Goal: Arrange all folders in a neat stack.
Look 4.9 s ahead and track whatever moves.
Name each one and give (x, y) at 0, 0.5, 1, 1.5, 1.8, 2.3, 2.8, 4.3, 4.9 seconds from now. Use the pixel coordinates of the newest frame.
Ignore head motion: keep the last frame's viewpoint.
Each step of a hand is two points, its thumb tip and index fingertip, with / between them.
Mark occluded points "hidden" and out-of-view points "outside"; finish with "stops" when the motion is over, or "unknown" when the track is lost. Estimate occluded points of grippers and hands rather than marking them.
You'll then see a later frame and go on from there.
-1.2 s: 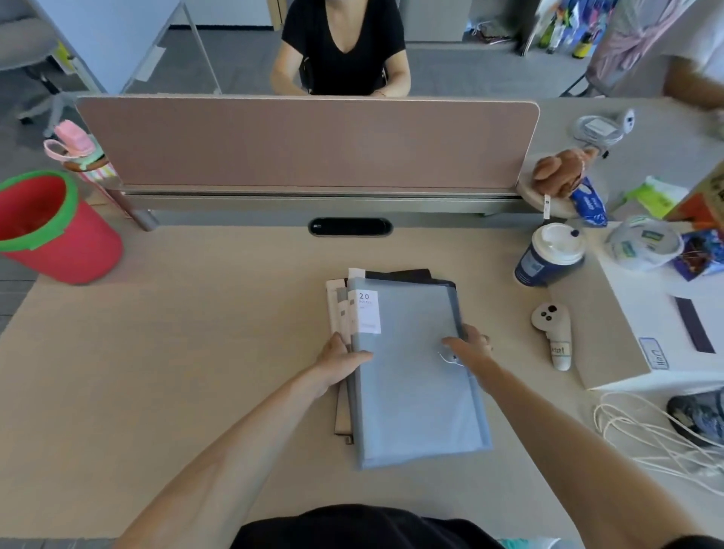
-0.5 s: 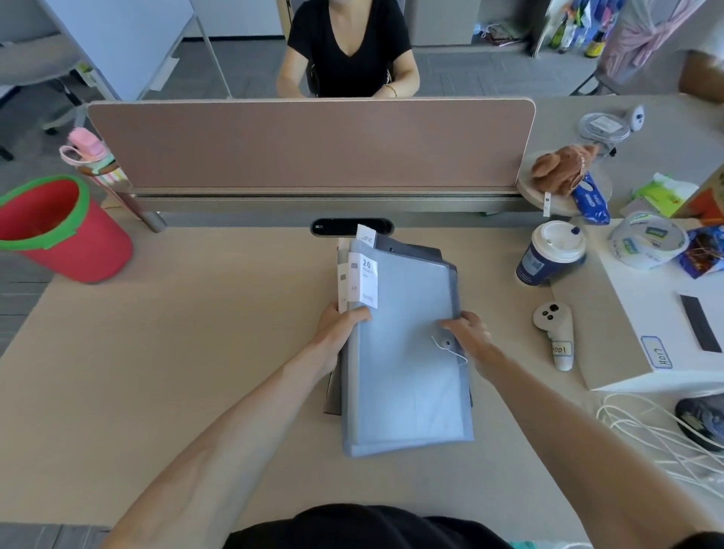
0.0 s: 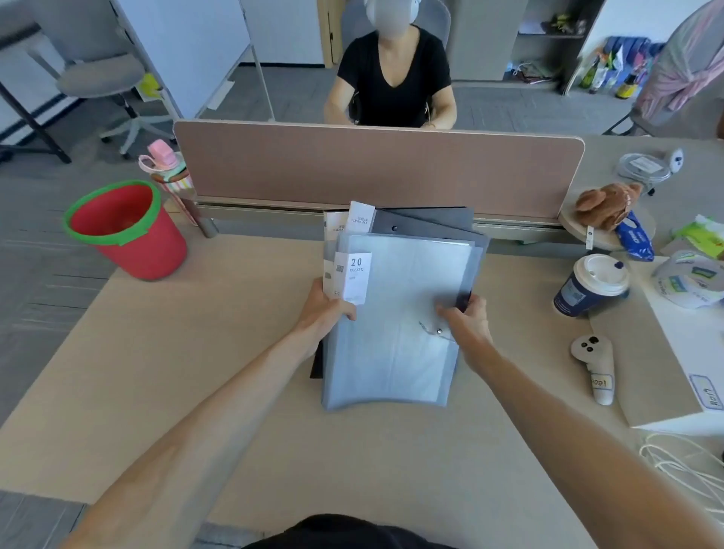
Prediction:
stack of folders with translucent blue cover: (397, 316) (365, 278) (359, 282) (359, 272) (361, 271) (366, 270) (373, 269) (496, 322) (502, 321)
left hand: (355, 317)/(354, 294) (312, 295)/(308, 256) (317, 282)/(305, 242) (316, 273)/(304, 234) (321, 282)/(307, 236) (326, 302)/(316, 251) (328, 306)/(320, 271) (467, 325)/(440, 319) (476, 326)/(447, 318)
right hand: (437, 310)/(452, 303) (410, 280)/(432, 274) (404, 280)/(424, 273) (417, 267)/(424, 262) (410, 271)/(424, 261) (408, 287)/(415, 280) (400, 300)/(417, 290) (530, 343)/(551, 322) (533, 340)/(551, 322)

